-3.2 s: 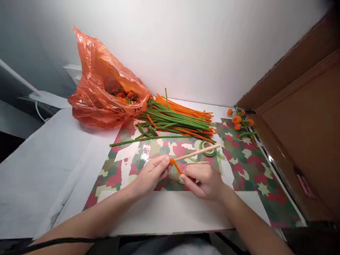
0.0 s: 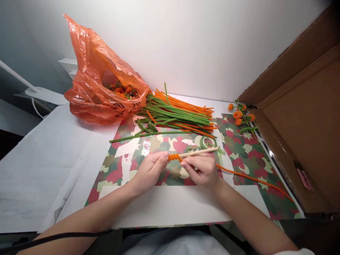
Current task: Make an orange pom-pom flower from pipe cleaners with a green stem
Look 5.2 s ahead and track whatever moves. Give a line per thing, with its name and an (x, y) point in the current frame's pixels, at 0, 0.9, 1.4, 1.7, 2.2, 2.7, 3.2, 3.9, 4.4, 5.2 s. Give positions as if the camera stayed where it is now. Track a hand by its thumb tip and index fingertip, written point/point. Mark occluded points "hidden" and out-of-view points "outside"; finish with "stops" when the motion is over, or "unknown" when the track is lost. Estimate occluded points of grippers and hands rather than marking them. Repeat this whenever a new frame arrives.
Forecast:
thin wooden stick: (187, 154) (184, 159) (187, 153) (194, 171) (194, 185) (182, 159) (187, 153) (191, 177) (188, 154) (194, 176)
orange pipe cleaner: (228, 171) (226, 162) (222, 159) (220, 163) (183, 181) (178, 160) (177, 155) (182, 174) (179, 155) (183, 174)
left hand: (169, 151)/(160, 167) (171, 158)/(161, 169) (167, 152)/(159, 168) (170, 162)/(159, 177) (174, 177)/(162, 185) (171, 159)/(162, 169) (164, 152)/(156, 168) (174, 169)/(162, 182) (167, 155)/(161, 169) (170, 168)/(160, 183)
right hand: (184, 163)/(181, 168) (185, 160)/(185, 165) (186, 162)/(181, 164) (184, 174)/(187, 180) (186, 180)/(189, 182) (184, 158)/(182, 162) (185, 161)/(182, 161) (189, 170)/(191, 174) (187, 160)/(184, 160) (188, 173)/(197, 176)

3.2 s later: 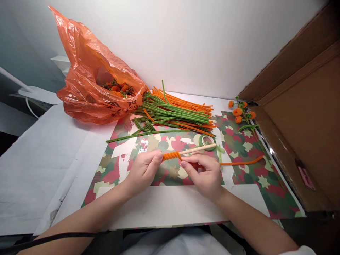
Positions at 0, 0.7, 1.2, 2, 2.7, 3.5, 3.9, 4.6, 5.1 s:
thin wooden stick: (185, 152) (189, 177) (186, 154) (192, 177) (184, 151) (193, 177) (184, 168) (182, 147) (189, 163)
orange pipe cleaner: (174, 155) (180, 174) (177, 155) (181, 174) (176, 153) (182, 175) (180, 168) (175, 150) (178, 163)
left hand: (161, 152)/(153, 168) (171, 170)/(160, 183) (165, 155)/(158, 169) (167, 168)/(157, 184) (164, 153)/(155, 168) (169, 168)/(156, 184) (169, 164)/(158, 175) (160, 151)/(154, 166) (163, 158)/(151, 173)
right hand: (183, 161)/(179, 161) (186, 170)/(189, 174) (185, 160)/(181, 160) (186, 173)/(195, 176) (187, 157)/(187, 166) (189, 172)/(192, 175) (187, 164)/(190, 169) (188, 156)/(182, 155) (187, 166)/(188, 167)

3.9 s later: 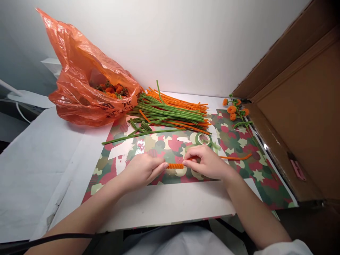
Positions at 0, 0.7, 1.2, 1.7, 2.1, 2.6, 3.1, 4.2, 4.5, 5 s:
thin wooden stick: (181, 166) (178, 146) (185, 161) (183, 169) (178, 154) (178, 145) (179, 145) (187, 163) (187, 163) (177, 169)
orange pipe cleaner: (177, 166) (171, 149) (174, 162) (178, 168) (174, 154) (173, 147) (172, 147) (177, 164) (178, 163) (172, 169)
left hand: (165, 163)/(156, 175) (157, 150)/(151, 165) (159, 157)/(148, 172) (163, 164)/(152, 174) (161, 154)/(154, 166) (156, 148)/(150, 164) (155, 147)/(147, 162) (166, 161)/(163, 180) (164, 163)/(174, 167) (170, 169)/(170, 178)
right hand: (184, 162)/(187, 167) (184, 155)/(178, 154) (183, 163)/(184, 165) (186, 164)/(188, 167) (186, 155)/(181, 161) (183, 153)/(185, 154) (183, 149)/(195, 153) (192, 164)/(186, 165) (190, 164)/(186, 164) (181, 169)/(175, 170)

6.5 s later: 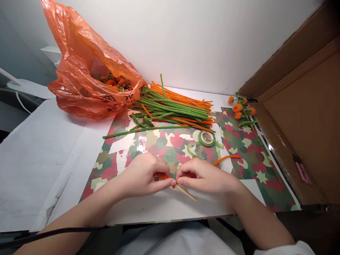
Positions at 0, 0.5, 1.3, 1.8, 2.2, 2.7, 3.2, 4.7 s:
thin wooden stick: (174, 185) (171, 169) (169, 153) (171, 161) (173, 171) (170, 154) (173, 169) (169, 164)
orange pipe cleaner: (166, 178) (163, 166) (166, 153) (167, 160) (171, 170) (170, 154) (170, 169) (167, 163)
left hand: (172, 180)/(163, 186) (171, 166)/(158, 175) (167, 152)/(160, 158) (166, 156)/(160, 165) (174, 169)/(164, 171) (166, 151)/(159, 162) (172, 167)/(162, 171) (163, 157)/(156, 166)
right hand: (179, 183)/(179, 189) (178, 168)/(184, 176) (175, 164)/(172, 153) (174, 167)/(173, 175) (184, 164)/(198, 176) (180, 167)/(185, 179) (185, 160)/(190, 168) (184, 168)/(185, 175)

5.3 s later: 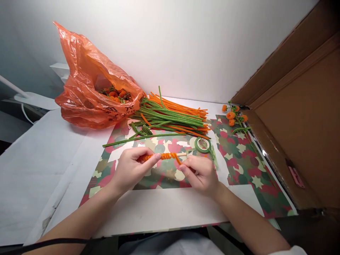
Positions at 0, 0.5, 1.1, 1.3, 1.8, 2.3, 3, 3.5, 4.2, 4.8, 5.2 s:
thin wooden stick: (164, 157) (167, 181) (164, 155) (163, 163) (166, 160) (165, 155) (167, 158) (169, 167) (169, 173) (169, 164) (166, 157)
orange pipe cleaner: (164, 157) (167, 181) (164, 155) (163, 163) (166, 160) (165, 155) (167, 158) (168, 167) (167, 172) (167, 164) (166, 157)
left hand: (160, 154)/(154, 165) (166, 173)/(156, 182) (158, 153)/(152, 164) (158, 158)/(152, 169) (162, 159)/(153, 164) (158, 154)/(154, 163) (163, 157)/(156, 168) (169, 163)/(161, 176) (168, 169)/(159, 179) (166, 163)/(156, 168) (162, 156)/(156, 165)
right hand: (182, 166)/(185, 177) (186, 169)/(191, 177) (180, 168)/(188, 181) (180, 166)/(185, 178) (186, 160)/(187, 169) (182, 158)/(180, 165) (178, 160)/(179, 157) (170, 170)/(170, 168) (175, 177)/(177, 181) (180, 166)/(181, 172) (178, 166)/(174, 171)

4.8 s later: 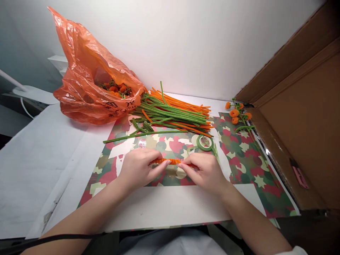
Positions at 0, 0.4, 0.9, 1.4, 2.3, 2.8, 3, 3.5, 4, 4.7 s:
thin wooden stick: (170, 161) (168, 155) (170, 166) (169, 157) (172, 169) (171, 165) (170, 160) stops
orange pipe cleaner: (168, 161) (167, 155) (169, 165) (168, 157) (170, 168) (171, 165) (169, 160) stops
left hand: (167, 160)/(157, 166) (163, 153)/(157, 162) (165, 161)/(159, 168) (165, 155)/(157, 162) (165, 164)/(159, 171) (168, 163)/(158, 167) (166, 158)/(157, 163) stops
right hand: (181, 164)/(183, 170) (179, 164)/(175, 169) (180, 161)/(184, 166) (180, 161)/(178, 161) (182, 174)/(185, 174) (181, 162)/(185, 167) (181, 160)/(180, 166) (183, 163)/(181, 165) (184, 161)/(186, 160) (185, 161)/(184, 158)

